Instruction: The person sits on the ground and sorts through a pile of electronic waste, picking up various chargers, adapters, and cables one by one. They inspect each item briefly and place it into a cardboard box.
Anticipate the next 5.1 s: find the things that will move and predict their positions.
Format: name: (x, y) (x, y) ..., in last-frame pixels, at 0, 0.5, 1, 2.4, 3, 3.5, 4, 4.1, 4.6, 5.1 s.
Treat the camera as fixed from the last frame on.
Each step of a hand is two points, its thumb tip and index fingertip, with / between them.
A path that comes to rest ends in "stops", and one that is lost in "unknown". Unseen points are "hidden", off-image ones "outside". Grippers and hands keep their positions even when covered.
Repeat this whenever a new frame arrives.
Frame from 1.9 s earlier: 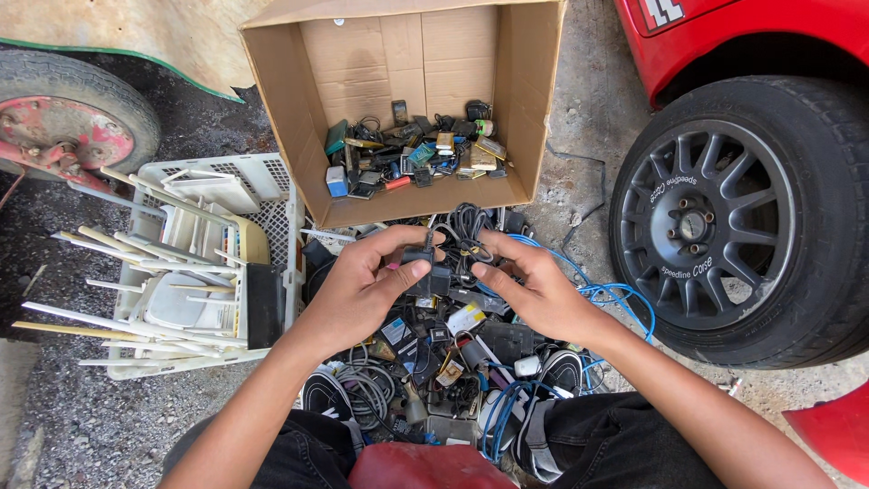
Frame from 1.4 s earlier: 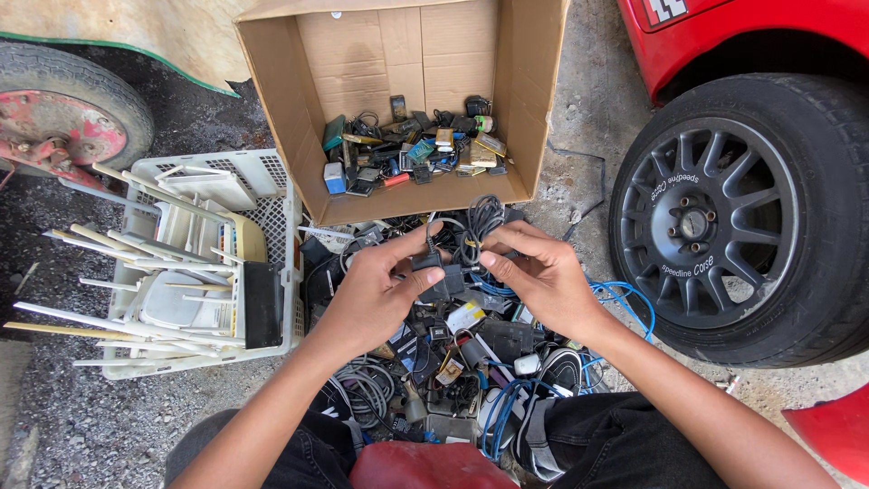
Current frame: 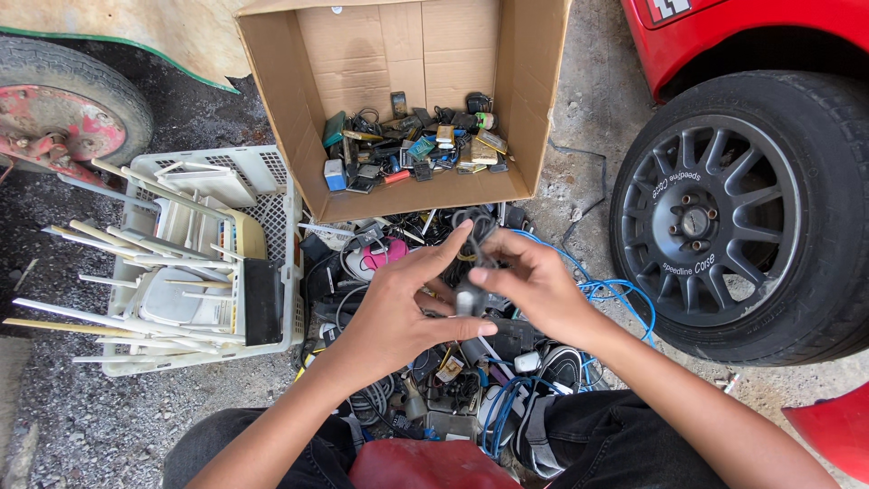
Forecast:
black charger with bundled cable: (471, 265) (463, 261) (464, 261) (455, 268) (458, 268) (454, 260) (424, 193) (418, 184) (405, 153) (429, 120)
left hand: (486, 332)/(464, 229) (461, 282)/(436, 213) (462, 278)/(429, 209) (444, 256)/(432, 236) (443, 249)/(424, 269) (438, 234)/(437, 256) (413, 242)/(403, 232) (408, 239)/(401, 232) (380, 217)/(380, 210) (386, 220)/(385, 210)
right hand: (473, 273)/(471, 264) (491, 256)/(464, 228) (490, 256)/(472, 248) (485, 247)/(477, 236) (459, 299)/(450, 236) (472, 246)/(466, 256) (421, 186)/(429, 196) (416, 177)/(421, 188) (409, 155)/(412, 156) (399, 188)/(397, 187)

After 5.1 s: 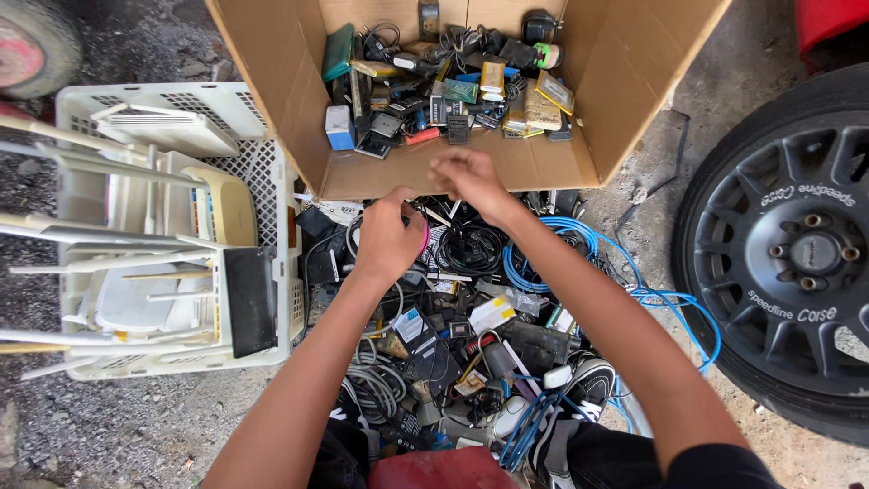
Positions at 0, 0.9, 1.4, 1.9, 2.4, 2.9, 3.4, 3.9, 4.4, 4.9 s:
silver pouch battery with yellow tape: (492, 314) (492, 314) (503, 308) (528, 286) outside outside outside (566, 488) (573, 421) (553, 473)
left hand: (415, 213)/(414, 193) (496, 310)/(491, 305) (497, 317)/(488, 301) (523, 315)/(535, 261) outside/(610, 468) outside/(563, 427) (519, 478)/(543, 447) (513, 468)/(545, 439) (552, 470)/(541, 403) outside/(551, 439)
right hand: (433, 162)/(431, 158) (556, 400)/(531, 393) (580, 329)/(551, 319) (609, 335)/(588, 302) (570, 476)/(574, 369) (585, 473)/(628, 423) (593, 482)/(636, 451) outside/(599, 426) (588, 424)/(578, 412) (558, 465)/(548, 444)

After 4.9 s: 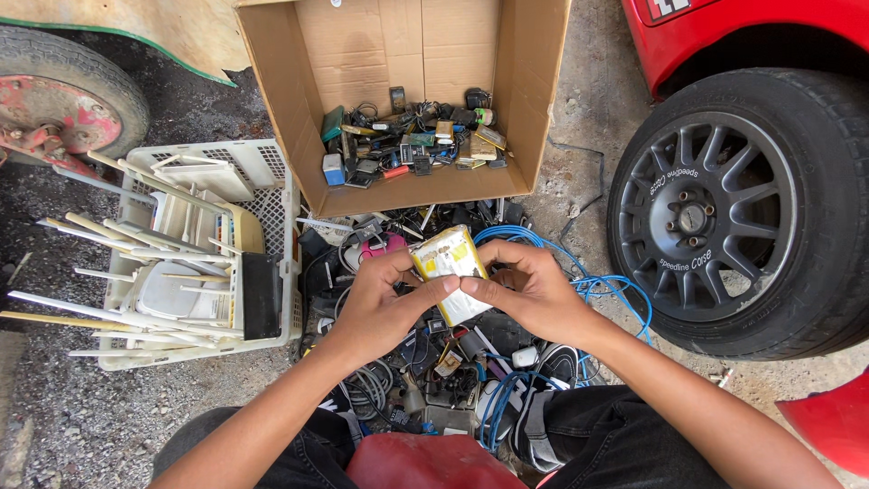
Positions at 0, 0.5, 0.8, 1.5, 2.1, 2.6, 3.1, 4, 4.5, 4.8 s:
silver pouch battery with yellow tape: (452, 274) (458, 267) (465, 275) (453, 274) (461, 278) (467, 293) (461, 280) (457, 288) (455, 293) (468, 285)
left hand: (460, 281)/(457, 272) (449, 268)/(446, 256) (444, 280)/(450, 278) (449, 279)/(446, 259) (459, 295)/(456, 270) (457, 292)/(454, 291) (449, 293)/(450, 310) (466, 302)/(465, 275) (464, 303)/(458, 286) (449, 286)/(463, 277)
right hand: (461, 284)/(456, 277) (466, 277)/(471, 280) (466, 283)/(468, 263) (481, 289)/(483, 296) (466, 291)/(463, 259) (458, 300)/(466, 289) (462, 330)/(462, 223) (465, 328)/(454, 237) (470, 319)/(444, 251) (470, 333)/(471, 229)

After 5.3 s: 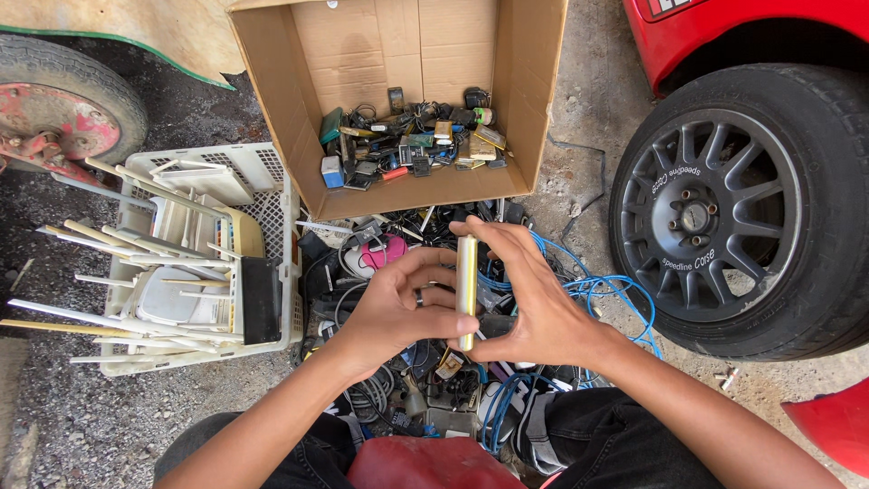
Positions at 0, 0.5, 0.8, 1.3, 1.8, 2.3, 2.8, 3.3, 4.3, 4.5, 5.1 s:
silver pouch battery with yellow tape: (467, 292) (459, 261) (462, 265) (467, 300) (442, 269) (451, 270) (447, 274) (444, 272) (444, 271) (439, 278) (445, 212)
left hand: (474, 332)/(465, 265) (443, 272)/(435, 243) (437, 270)/(441, 249) (470, 317)/(486, 284) (446, 280)/(436, 272) (446, 273)/(440, 273) (433, 265)/(439, 272) (433, 263)/(438, 271) (439, 277)/(438, 263) (437, 270)/(438, 255) (411, 258)/(401, 247)
right hand: (458, 344)/(468, 217) (466, 316)/(479, 207) (469, 317)/(483, 212) (463, 333)/(474, 228) (460, 319)/(477, 205) (467, 318)/(465, 219) (470, 313)/(459, 228) (469, 311)/(457, 228) (461, 322)/(459, 220) (455, 279)/(446, 253) (461, 206)/(464, 221)

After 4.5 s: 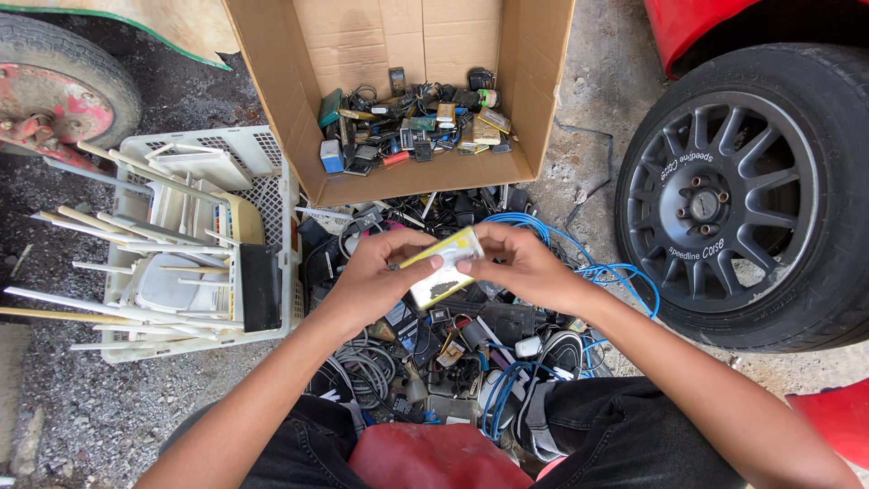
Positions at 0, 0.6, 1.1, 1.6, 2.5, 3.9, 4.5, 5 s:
silver pouch battery with yellow tape: (443, 268) (448, 196) (463, 143) (468, 133) (488, 116) stops
small black phone battery with white label: hidden hidden hidden hidden hidden hidden (467, 251) (451, 312)
left hand: (441, 259)/(442, 243) (414, 245)/(404, 233) (416, 239)/(414, 232) (406, 212)/(409, 199) (411, 229)/(423, 206) (440, 317)/(442, 318) (467, 263)/(461, 254) (451, 326)/(445, 284)
right hand: (459, 268)/(450, 241) (465, 191)/(468, 206) (474, 154)/(473, 162) (483, 148)/(477, 154) (442, 218)/(434, 215) (485, 256)/(466, 254) (492, 257)/(474, 230) (475, 322)/(448, 287)

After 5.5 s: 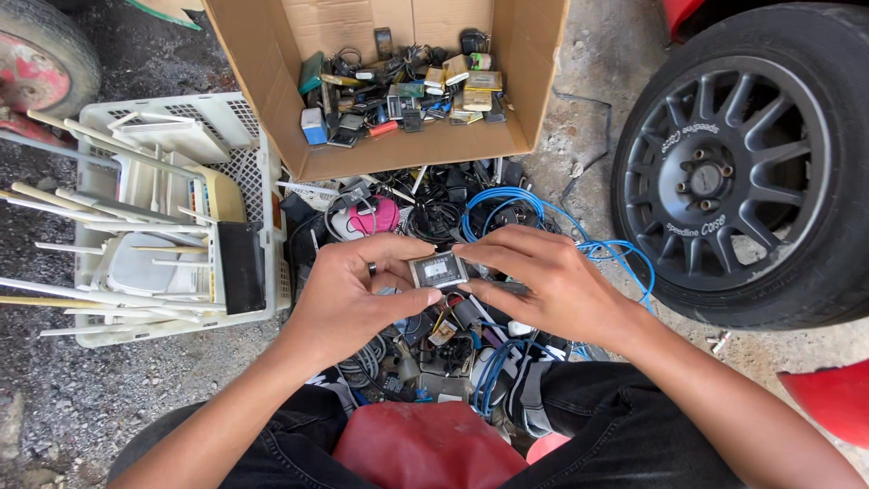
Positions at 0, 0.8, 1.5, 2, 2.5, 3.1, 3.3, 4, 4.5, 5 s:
small black phone battery with white label: (439, 270) (437, 263) (447, 274) (447, 292) (445, 304) (443, 311) (442, 313) (447, 289) stops
left hand: (428, 300)/(430, 250) (425, 287)/(431, 240) (435, 278)/(444, 258) (439, 290)/(436, 281) (431, 296)/(430, 300) (423, 302)/(430, 314) (424, 306)/(428, 320) (431, 294)/(423, 295) (442, 304)/(436, 253) (438, 298)/(431, 274)
right hand: (472, 280)/(456, 256) (460, 279)/(449, 245) (459, 282)/(451, 268) (459, 301)/(456, 277) (465, 310)/(451, 298) (454, 314)/(457, 315) (457, 316)/(447, 312) (458, 315)/(456, 265) (457, 307)/(456, 267) (446, 318)/(448, 263)

